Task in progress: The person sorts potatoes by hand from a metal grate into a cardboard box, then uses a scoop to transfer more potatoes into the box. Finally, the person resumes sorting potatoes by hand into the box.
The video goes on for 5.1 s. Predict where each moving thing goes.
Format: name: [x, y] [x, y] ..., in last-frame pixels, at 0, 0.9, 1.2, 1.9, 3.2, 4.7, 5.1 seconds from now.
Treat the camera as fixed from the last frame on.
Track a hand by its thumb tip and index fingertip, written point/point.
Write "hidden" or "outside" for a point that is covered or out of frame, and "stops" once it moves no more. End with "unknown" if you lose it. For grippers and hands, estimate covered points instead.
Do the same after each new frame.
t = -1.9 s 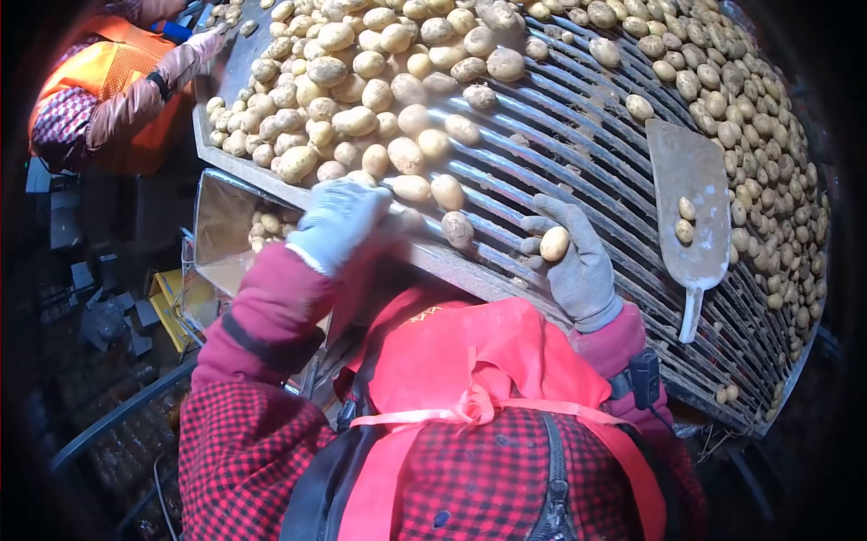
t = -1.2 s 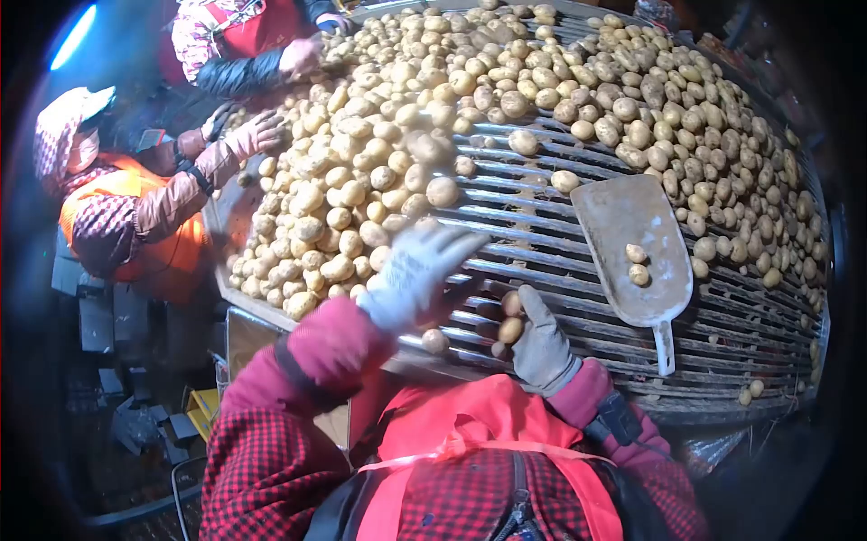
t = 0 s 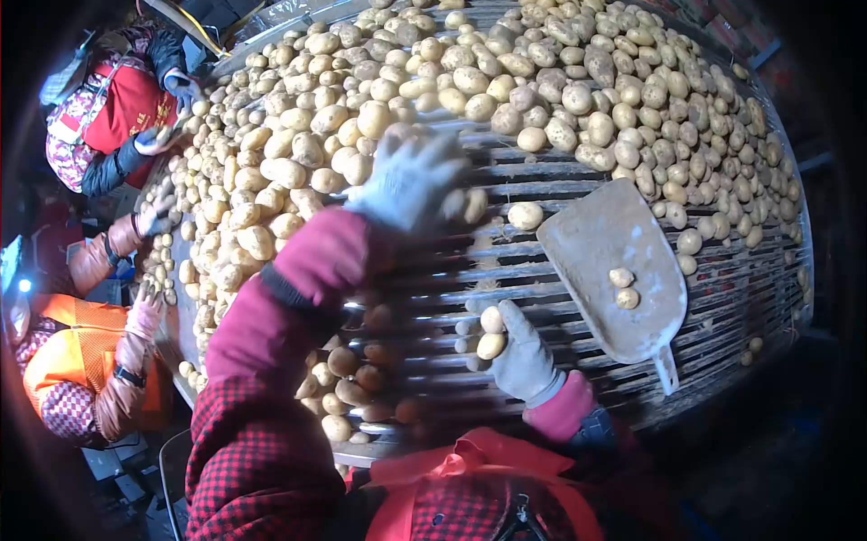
small oval yellow potato: [490, 346] [539, 340] [560, 328] [605, 298] stops
small pale potato: [493, 319] [548, 315] hidden hidden hidden hidden hidden
pair of yellow potatoes: hidden hidden hidden hidden hidden [306, 381] [294, 484]
left hand: [457, 202]/[467, 170] [414, 135]/[411, 125] [416, 137]/[412, 127] [404, 147]/[390, 144] [605, 299]/[625, 272] [298, 391]/[296, 325] [271, 489]/[266, 457]
right hand: [513, 299]/[471, 304] [561, 304]/[535, 284] [635, 302]/[642, 273] [476, 349]/[468, 327] [470, 373]/[471, 352] [464, 346]/[452, 334] [443, 366]/[437, 346]

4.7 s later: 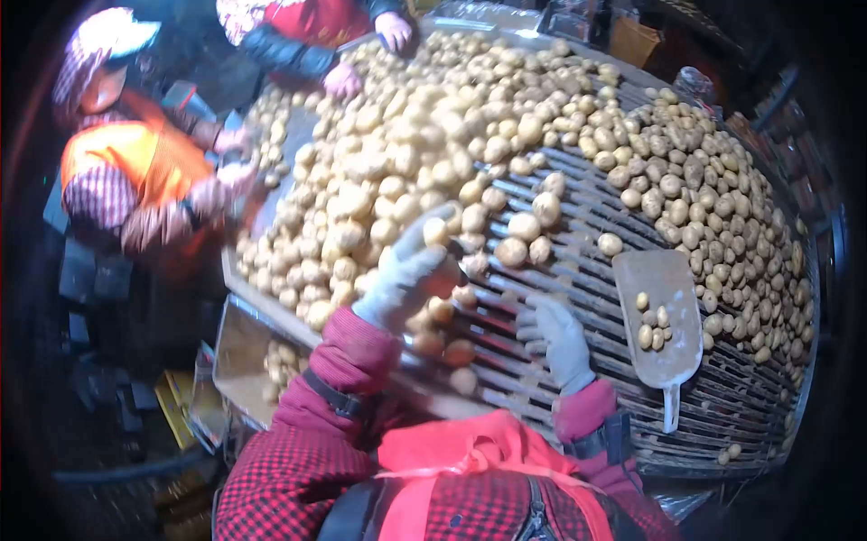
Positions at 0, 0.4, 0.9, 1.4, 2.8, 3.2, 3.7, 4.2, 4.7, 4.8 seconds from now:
pair of yellow potatoes: [438, 250] [323, 362] [285, 464] [297, 516] [272, 491] hidden hidden hidden hidden hidden
left hand: [440, 245]/[450, 210] [300, 351]/[312, 321] [262, 463]/[268, 449] [279, 519]/[282, 509] [251, 491]/[260, 485] [178, 431]/[176, 429] [343, 295]/[333, 256] [484, 178]/[507, 135] [542, 150]/[544, 128] [529, 135]/[527, 120]
right hand: [542, 308]/[531, 300] [523, 313]/[516, 303] [495, 330]/[495, 312] [497, 329]/[495, 308] [518, 310]/[514, 295] [510, 313]/[507, 299] [505, 318]/[500, 304] [518, 313]/[510, 301] [522, 312]/[518, 293] [522, 310]/[517, 289]

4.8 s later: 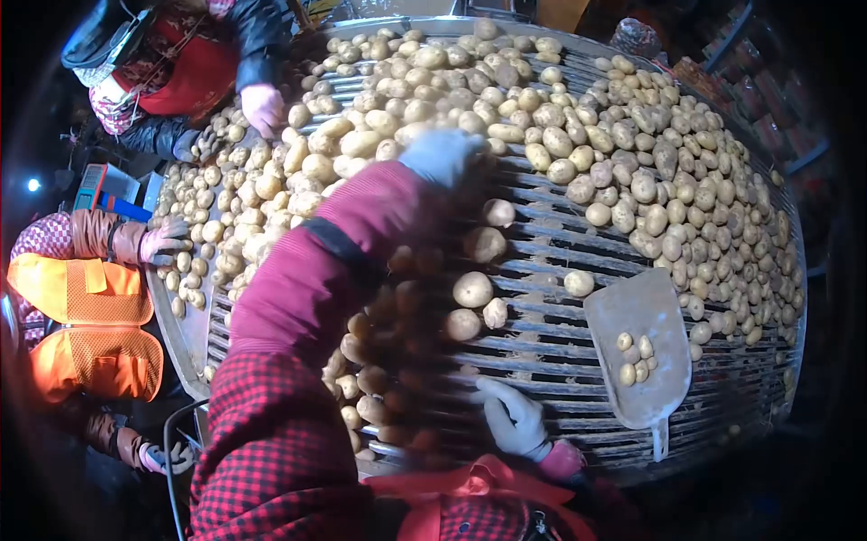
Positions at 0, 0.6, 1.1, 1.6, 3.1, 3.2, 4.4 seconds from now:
round yellow potato: hidden hidden [370, 232] [428, 212] hidden hidden hidden
left hand: [478, 167]/[473, 143] [372, 151]/[366, 129] [389, 250]/[356, 186] [433, 238]/[446, 186] [461, 196]/[471, 162] [457, 173]/[464, 140] [560, 204]/[566, 183]

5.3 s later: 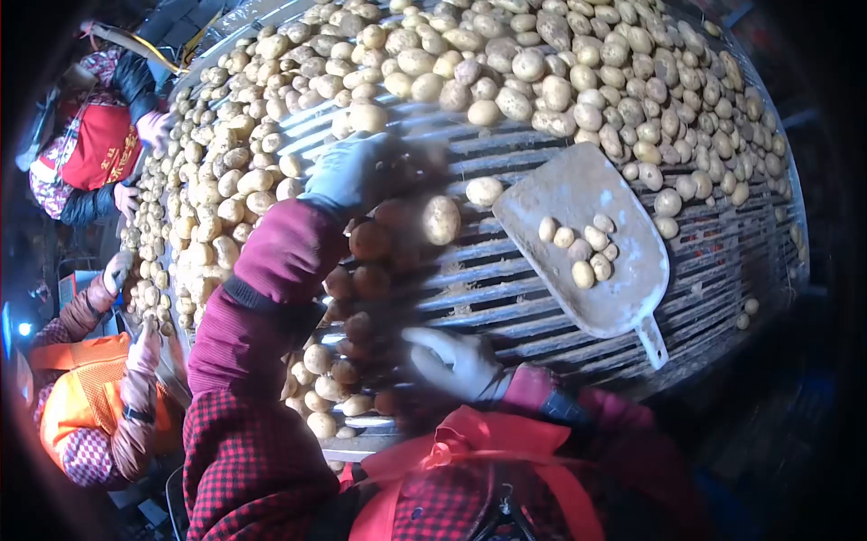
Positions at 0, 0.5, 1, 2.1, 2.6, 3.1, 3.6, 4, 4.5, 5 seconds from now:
left hand: [409, 172]/[408, 150] [518, 193]/[515, 147] [356, 79]/[347, 56] [300, 112]/[303, 101] [312, 118]/[316, 106] [329, 126]/[329, 122] [341, 129]/[341, 126] [356, 193]/[362, 168] [283, 98]/[280, 80] [300, 111]/[294, 113]
right hand: [418, 356]/[411, 330] [418, 356]/[407, 333] [416, 358]/[407, 332] [417, 357]/[408, 334] [415, 354]/[407, 332] [397, 300]/[381, 280] [379, 198]/[354, 195] [403, 176]/[367, 169] [390, 193]/[353, 202] [379, 215]/[346, 209]

